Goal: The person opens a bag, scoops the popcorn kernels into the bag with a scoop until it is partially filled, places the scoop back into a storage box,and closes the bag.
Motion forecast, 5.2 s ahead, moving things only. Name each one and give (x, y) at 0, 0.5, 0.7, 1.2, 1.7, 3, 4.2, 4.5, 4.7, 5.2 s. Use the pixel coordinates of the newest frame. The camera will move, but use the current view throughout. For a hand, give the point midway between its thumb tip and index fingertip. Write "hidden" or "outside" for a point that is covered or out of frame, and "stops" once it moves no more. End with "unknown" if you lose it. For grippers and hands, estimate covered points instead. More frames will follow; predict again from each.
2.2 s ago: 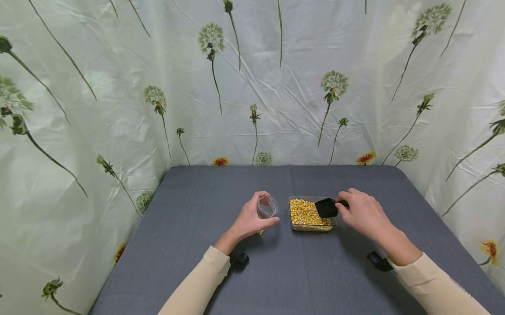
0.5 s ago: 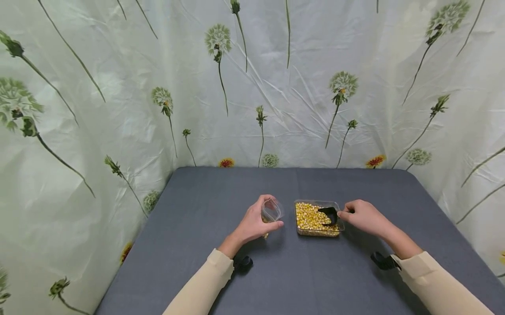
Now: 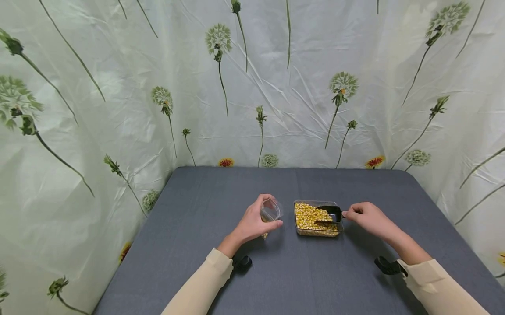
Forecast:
black plastic scoop: (331, 214) (333, 213) (332, 211) (329, 208) (320, 204) (293, 204) (283, 208) stops
right hand: (349, 219) (350, 220) (350, 219) (346, 214) (336, 210) (307, 208) (296, 212) (296, 210) stops

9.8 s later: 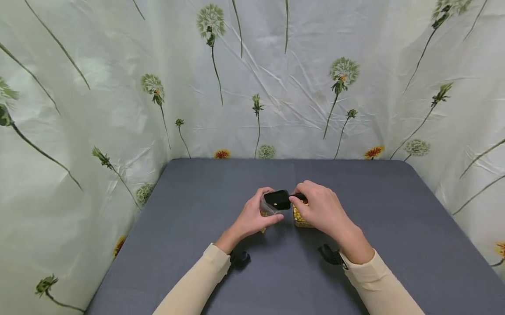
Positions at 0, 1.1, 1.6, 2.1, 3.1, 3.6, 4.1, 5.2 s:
black plastic scoop: (279, 199) (291, 195) (309, 193) (312, 209) (334, 207) (332, 208) stops
right hand: (291, 202) (303, 198) (320, 196) (320, 210) (341, 205) (336, 205) (337, 207) (348, 212)

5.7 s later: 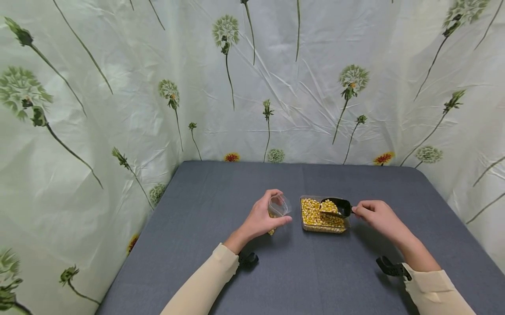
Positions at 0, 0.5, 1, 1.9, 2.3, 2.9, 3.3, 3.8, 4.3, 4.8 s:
black plastic scoop: (339, 208) (338, 208) (335, 207) (319, 201) (307, 202) (295, 203) (292, 204) stops
right hand: (358, 215) (358, 215) (353, 214) (335, 207) (322, 206) (309, 207) (305, 207) (303, 206) stops

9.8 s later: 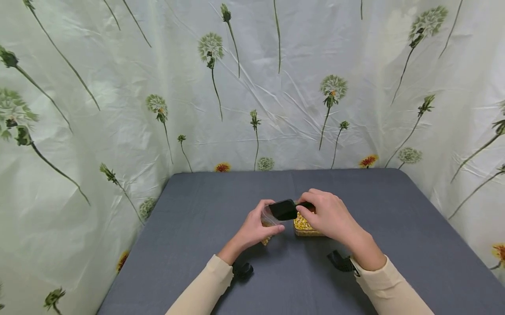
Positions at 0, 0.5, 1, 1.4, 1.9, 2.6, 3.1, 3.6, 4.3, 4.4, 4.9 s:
black plastic scoop: (286, 210) (304, 199) (323, 201) (330, 207) (328, 210) (325, 211) (321, 213) (323, 214) (326, 216) (326, 214) (327, 211)
right hand: (297, 211) (316, 202) (334, 201) (337, 205) (336, 212) (338, 213) (328, 209) (337, 217) (343, 220) stops

